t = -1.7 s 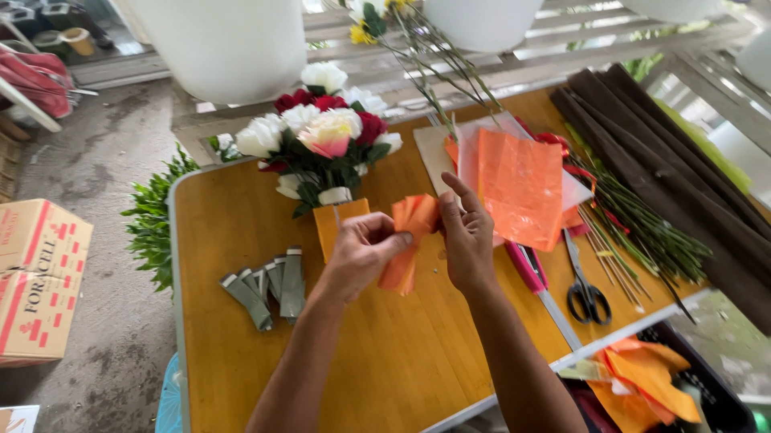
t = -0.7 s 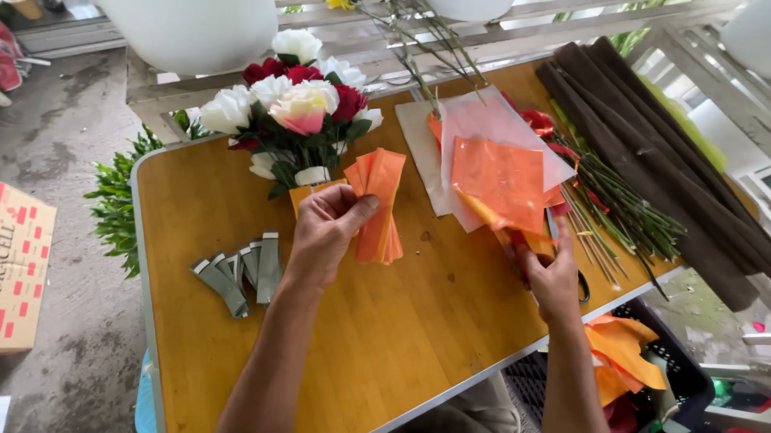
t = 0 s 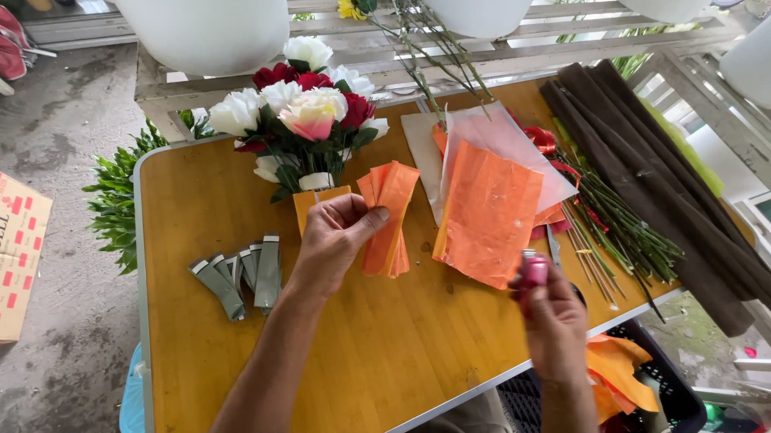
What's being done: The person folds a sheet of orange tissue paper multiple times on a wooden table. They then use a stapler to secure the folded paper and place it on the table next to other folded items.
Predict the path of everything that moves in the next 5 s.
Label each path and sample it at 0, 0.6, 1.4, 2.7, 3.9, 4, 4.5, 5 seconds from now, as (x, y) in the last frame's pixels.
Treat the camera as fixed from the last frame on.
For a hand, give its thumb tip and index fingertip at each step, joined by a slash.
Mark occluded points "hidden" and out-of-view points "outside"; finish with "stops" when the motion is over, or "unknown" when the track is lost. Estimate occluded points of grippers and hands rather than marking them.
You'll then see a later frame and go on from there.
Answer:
pleated orange paper bundle: (388, 218) (387, 216) (399, 229) (401, 221) (237, 265) (236, 262) (251, 256) (248, 258)
pink stapler: (531, 275) (424, 241) (413, 246) (412, 241) (547, 265) (547, 263) stops
orange tissue paper sheet: (488, 215) (488, 215) (488, 215) (488, 215) (488, 215) (488, 215) (502, 218) (469, 236)
left hand: (385, 210)/(383, 217) (386, 212)/(390, 210) (402, 225)/(402, 221) (420, 221)/(409, 235) (247, 271)/(233, 261) (252, 271)/(241, 262) (308, 312)/(275, 253) (382, 232)/(409, 207)
right hand: (531, 291)/(535, 257) (424, 266)/(430, 223) (416, 257)/(412, 235) (412, 246)/(406, 227) (543, 268)/(560, 256) (540, 267)/(558, 255) (550, 252)/(531, 253) (541, 221)/(548, 227)

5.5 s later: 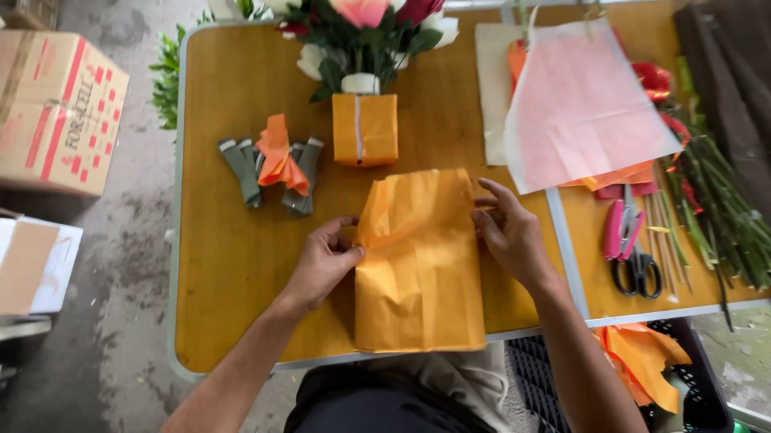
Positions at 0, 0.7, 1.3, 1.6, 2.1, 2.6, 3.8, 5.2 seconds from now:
orange tissue paper sheet: (418, 262) (409, 283) (406, 279) (405, 298) (414, 310) (403, 321) (419, 331) (409, 322)
left hand: (362, 249)/(362, 223) (354, 262)/(352, 226) (365, 234)/(368, 222) (353, 255)/(372, 223) (362, 276)/(378, 215) (373, 279)/(406, 233) (414, 262)/(417, 260) (392, 233)/(392, 207)
right hand: (479, 214)/(484, 181) (478, 313)/(471, 294) (472, 305)/(461, 297) (472, 341)/(458, 307) (477, 310)/(458, 298) (446, 263)/(431, 242) (430, 247)/(425, 247) (407, 206)/(409, 210)

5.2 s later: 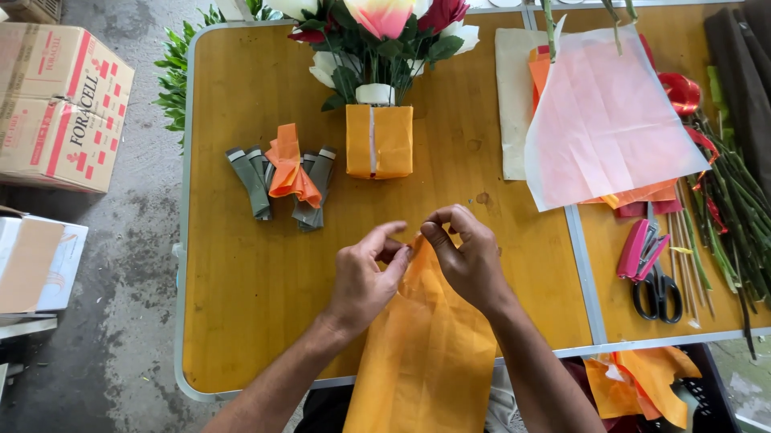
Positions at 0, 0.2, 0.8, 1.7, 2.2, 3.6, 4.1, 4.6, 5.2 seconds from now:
orange tissue paper sheet: (424, 343) (421, 342) (416, 330) (403, 312) (401, 305) (406, 310) (406, 281) (411, 274) (411, 271)
small strip of clear tape: hidden hidden hidden (588, 240) hidden (609, 234) stops
left hand: (408, 251)/(408, 225) (412, 252)/(420, 246) (372, 246)/(368, 215) (348, 234)/(350, 225) (350, 245)/(346, 218) (352, 380)/(368, 354) (345, 295)/(329, 314) (353, 274)/(340, 272) (354, 273)/(358, 259)
right hand: (424, 224)/(426, 227) (432, 220)/(429, 227) (555, 209)/(552, 213) (600, 233)/(598, 234) (620, 231)/(623, 219) (488, 359)/(461, 336) (474, 327)/(499, 269) (464, 304)/(469, 299) (463, 300)/(465, 295)

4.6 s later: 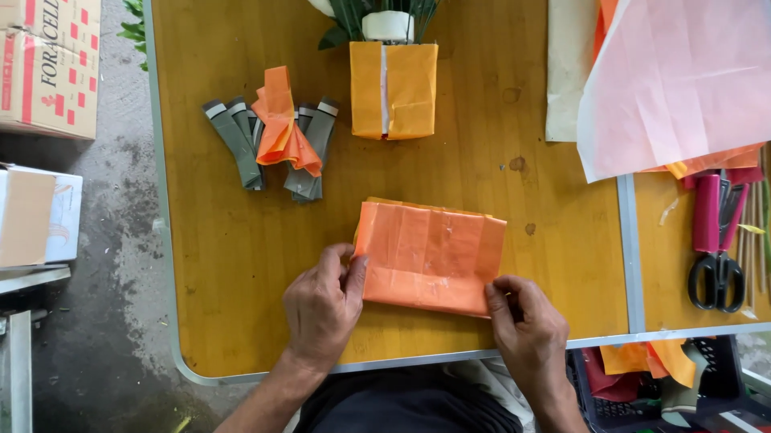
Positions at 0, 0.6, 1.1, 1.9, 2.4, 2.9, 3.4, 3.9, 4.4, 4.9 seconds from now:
orange tissue paper sheet: (430, 257) (431, 254) (433, 256) (428, 254) (440, 241) (459, 272) (453, 282) stops
left hand: (363, 258)/(349, 256) (364, 255)/(369, 240) (396, 275)/(386, 241) (419, 292)/(415, 239) (349, 275)/(338, 247) (423, 277)/(414, 254) (405, 338)/(407, 257) (407, 343)/(414, 253) (405, 338)/(406, 273) (409, 343)/(413, 268)
right hand: (490, 292)/(497, 286) (490, 288)/(493, 283) (489, 288)/(490, 277) (435, 357)/(435, 303) (427, 341)/(443, 296) (424, 299)/(411, 269) (446, 222)/(441, 185) (420, 275)/(406, 240) (409, 283)/(399, 247) (515, 259)/(493, 247)

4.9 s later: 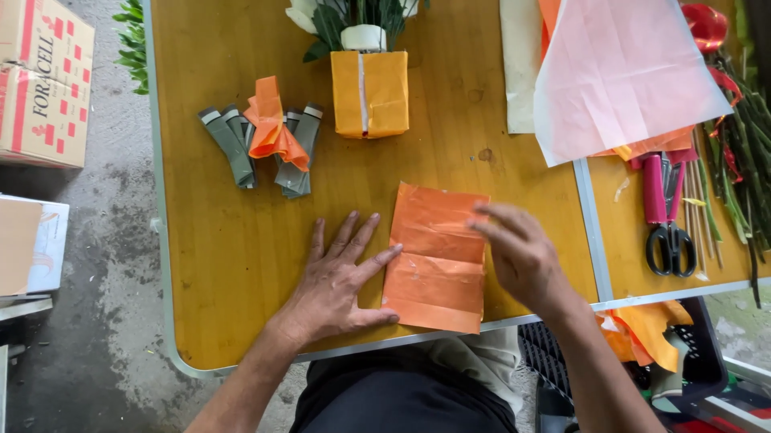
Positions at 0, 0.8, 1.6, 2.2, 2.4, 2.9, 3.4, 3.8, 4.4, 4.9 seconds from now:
orange tissue paper sheet: (436, 257) (434, 269) (437, 238) (435, 244) (433, 244) (433, 242) (434, 218) (433, 214) stops
left hand: (397, 320)/(397, 251) (391, 362)/(400, 273) (398, 281)/(400, 273) (393, 280)/(405, 271) (385, 277)/(398, 262) (386, 261)/(397, 230) (389, 249)/(392, 227) (394, 245)/(386, 208) (394, 230)/(392, 207) (387, 225)/(390, 222)
right hand: (488, 235)/(467, 225) (469, 340)/(458, 305) (476, 296)/(501, 255) (473, 293)/(469, 286) (469, 293)/(466, 283) (464, 273)/(457, 260) (465, 247)/(476, 223) (460, 239)/(470, 211) (455, 239)/(481, 240) (465, 237)/(461, 231)

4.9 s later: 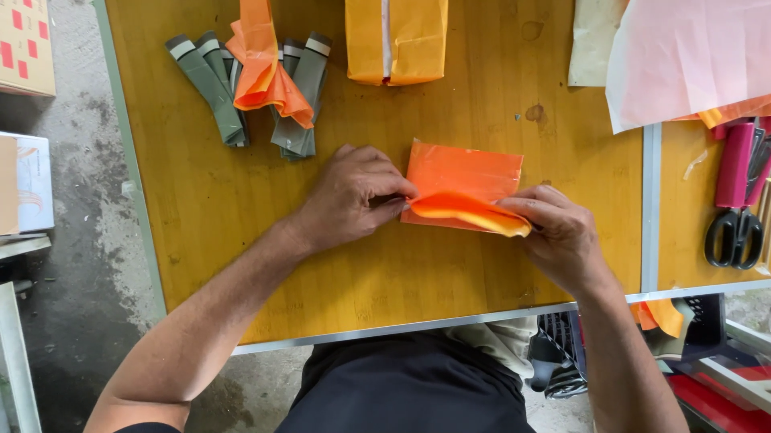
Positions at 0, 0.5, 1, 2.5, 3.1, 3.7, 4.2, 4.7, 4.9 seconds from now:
left hand: (408, 204)/(412, 201) (410, 213)/(428, 192) (411, 219)/(417, 216) (398, 221)/(400, 217) (419, 224)/(392, 222) (414, 208)/(399, 211) (418, 202)/(404, 204) stops
right hand: (500, 219)/(496, 213) (513, 214)/(489, 220) (526, 226)/(488, 207) (491, 238)/(468, 235) (482, 247)/(481, 235) (495, 217)/(500, 212) stops

